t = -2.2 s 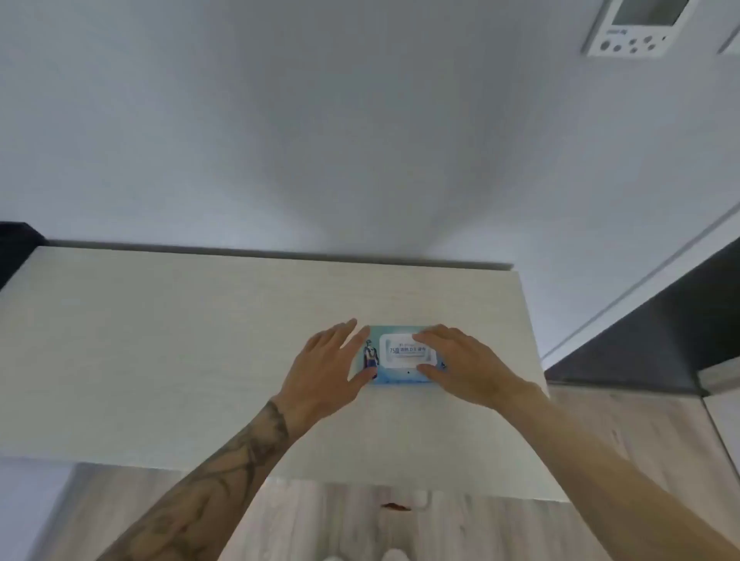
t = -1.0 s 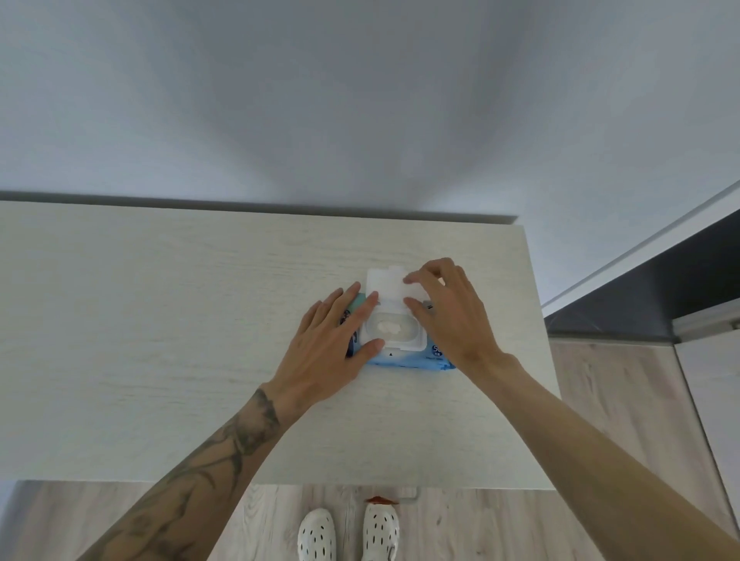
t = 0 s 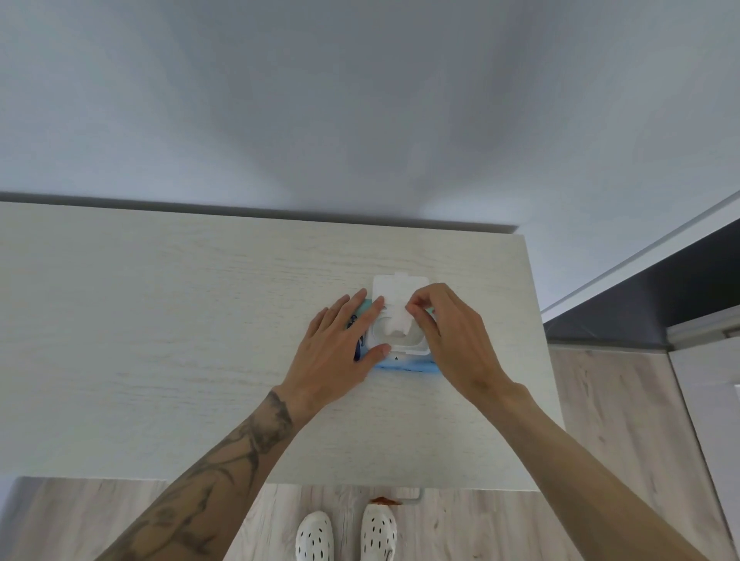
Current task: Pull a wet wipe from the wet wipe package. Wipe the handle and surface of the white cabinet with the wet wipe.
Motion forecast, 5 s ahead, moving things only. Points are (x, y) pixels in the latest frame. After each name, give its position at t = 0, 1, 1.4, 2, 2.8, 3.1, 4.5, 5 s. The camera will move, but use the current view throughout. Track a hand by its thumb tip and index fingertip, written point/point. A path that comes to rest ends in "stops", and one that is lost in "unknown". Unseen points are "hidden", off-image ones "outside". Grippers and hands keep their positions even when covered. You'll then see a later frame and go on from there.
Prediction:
white wet wipe: (398, 318) (464, 294) (494, 305) (492, 312) (424, 539) outside (386, 506) (390, 512)
left hand: (387, 347)/(376, 295) (392, 343)/(371, 281) (391, 344)/(387, 325) (392, 347)/(394, 328) (314, 496)/(319, 452) (307, 495)/(310, 446) (309, 477)/(306, 450) (309, 469)/(304, 446)
right hand: (413, 307)/(412, 310) (512, 273)/(517, 266) (543, 278)/(547, 269) (528, 290)/(533, 283) (481, 515)/(488, 501) outside (409, 507)/(410, 505) (409, 513)/(409, 512)

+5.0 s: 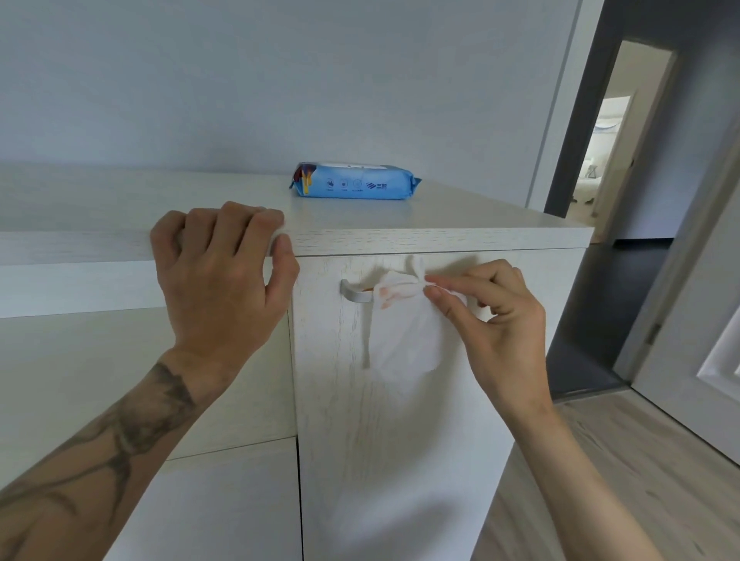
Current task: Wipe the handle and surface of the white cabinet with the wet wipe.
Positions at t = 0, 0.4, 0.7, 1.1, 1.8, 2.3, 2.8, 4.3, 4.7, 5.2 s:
white wet wipe: (407, 324) (403, 325) (421, 329) (418, 331) (406, 330) (371, 333) (374, 329) (331, 331) (376, 329) (372, 312)
right hand: (433, 291)/(431, 276) (427, 292)/(424, 276) (457, 291)/(455, 287) (444, 285)/(442, 284) (419, 295)/(415, 276) (377, 295)/(373, 276) (394, 295)/(392, 280) (361, 296)/(360, 286) (408, 294)/(408, 285) (400, 299)/(392, 286)

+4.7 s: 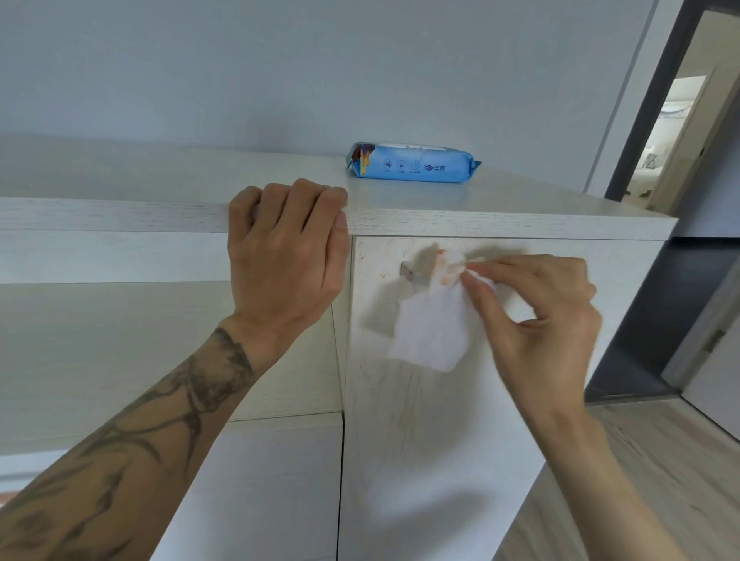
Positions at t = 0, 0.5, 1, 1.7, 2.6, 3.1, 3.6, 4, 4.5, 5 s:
white wet wipe: (436, 312) (433, 295) (402, 311) (407, 320) (468, 311) (472, 316) (469, 316) (389, 362) (246, 441) (25, 555)
left hand: (328, 206)/(325, 196) (327, 205)/(324, 197) (327, 207)/(323, 197) (329, 205)/(324, 195) (329, 205)/(323, 196) (326, 204)/(323, 197) (326, 204)/(325, 199) (323, 215)/(331, 194) (80, 388)/(101, 350) outside
right hand: (472, 279)/(472, 270) (462, 284)/(456, 271) (403, 274)/(403, 257) (421, 272)/(421, 265) (492, 281)/(492, 273) (490, 277)/(490, 267) (497, 269)/(489, 259) (407, 314)/(403, 305) (271, 384)/(260, 376) (75, 487)/(41, 492)

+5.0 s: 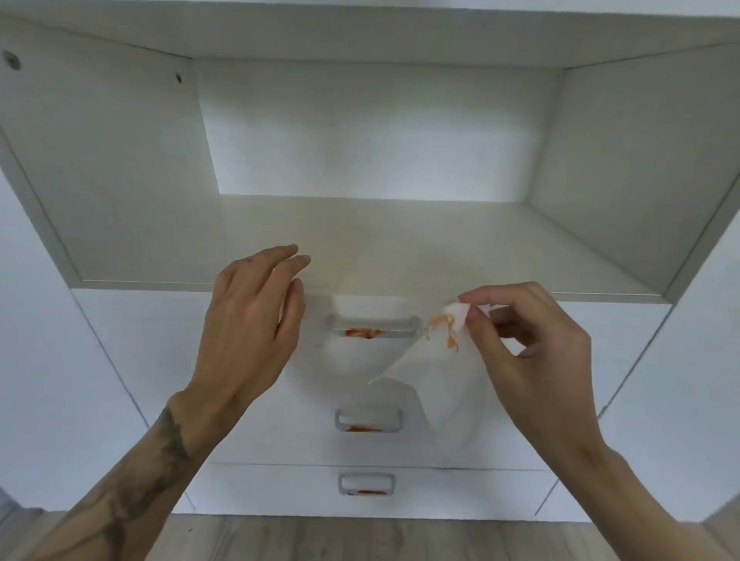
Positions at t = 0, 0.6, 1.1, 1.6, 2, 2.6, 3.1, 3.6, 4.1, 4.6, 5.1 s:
white wet wipe: (444, 364) (385, 366) (392, 358) (387, 361) (396, 361) (387, 364) (369, 357) (372, 364) (332, 345) (317, 331) (352, 338)
left hand: (288, 282)/(299, 258) (277, 297)/(287, 277) (279, 305)/(287, 276) (281, 307)/(289, 277) (280, 307)/(288, 277) (284, 304)/(291, 278) (282, 304)/(290, 277) stops
right hand: (473, 313)/(464, 305) (409, 328)/(400, 316) (398, 337)/(399, 324) (390, 333)/(388, 325) (406, 332)/(403, 326) (384, 337)/(384, 326) (371, 335)/(371, 327) (386, 333)/(384, 328) (374, 328)/(365, 313) (336, 333)/(336, 323) (373, 333)/(372, 328)

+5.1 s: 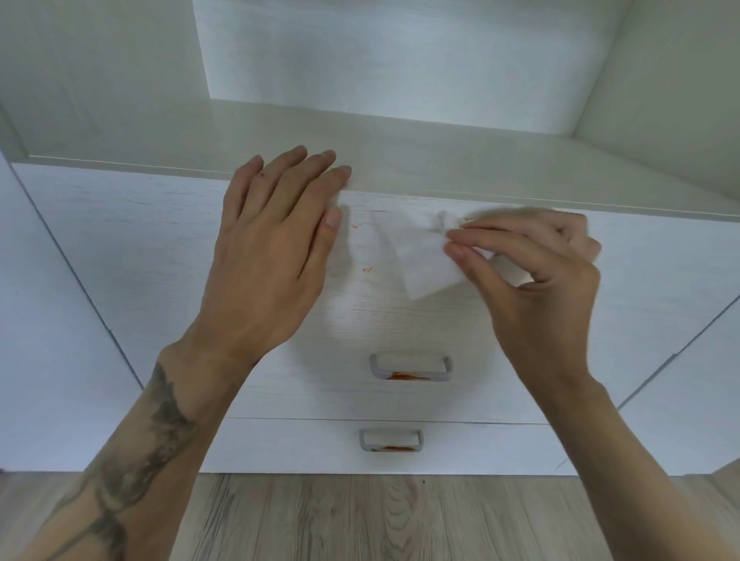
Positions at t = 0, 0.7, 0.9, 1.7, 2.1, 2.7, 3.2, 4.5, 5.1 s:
white wet wipe: (425, 251) (415, 248) (391, 248) (484, 270) (472, 345) (417, 384) (375, 379) (421, 385) (395, 382)
left hand: (323, 203)/(334, 166) (316, 228)/(306, 164) (317, 230)/(310, 165) (319, 230)/(310, 164) (314, 291)/(312, 242) (314, 330)/(309, 288) stops
right hand: (456, 244)/(456, 238) (449, 243)/(448, 238) (422, 239)/(423, 236) (521, 262)/(519, 244) (495, 336)/(502, 326) (439, 387)/(438, 371) (398, 380)/(401, 368) (437, 379)/(435, 370) (417, 377)/(415, 369)

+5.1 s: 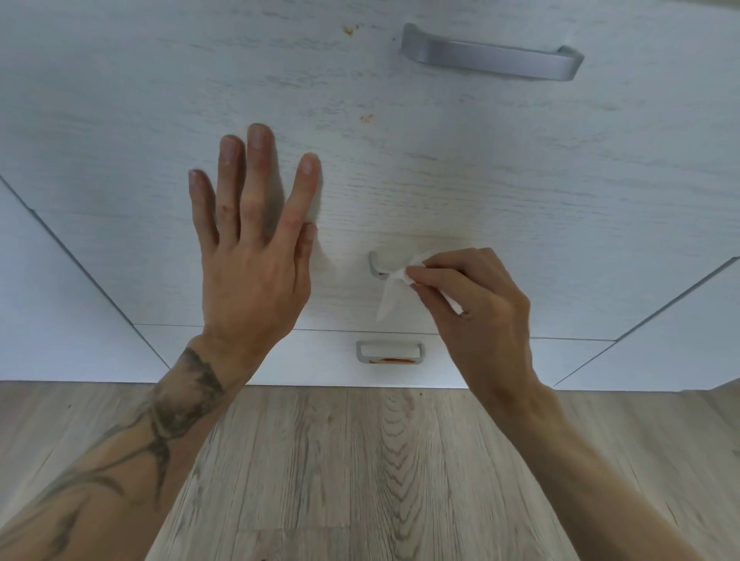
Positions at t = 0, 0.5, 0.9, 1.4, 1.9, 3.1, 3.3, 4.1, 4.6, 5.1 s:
white wet wipe: (399, 285) (413, 295) (374, 283) (442, 285) (480, 311) (392, 373) (406, 373) (389, 371) (371, 365) (372, 353)
left hand: (295, 215)/(285, 153) (294, 215)/(285, 154) (294, 216)/(288, 155) (292, 216)/(285, 156) (292, 215)/(286, 156) (303, 256)/(298, 211) stops
right hand: (426, 279)/(424, 269) (437, 293)/(435, 284) (406, 278)/(406, 268) (463, 281)/(466, 273) (498, 299)/(499, 292) (407, 368)/(402, 357) (420, 368)/(414, 356) (406, 365)/(401, 358) (384, 367)/(373, 359) (379, 366)/(376, 359)

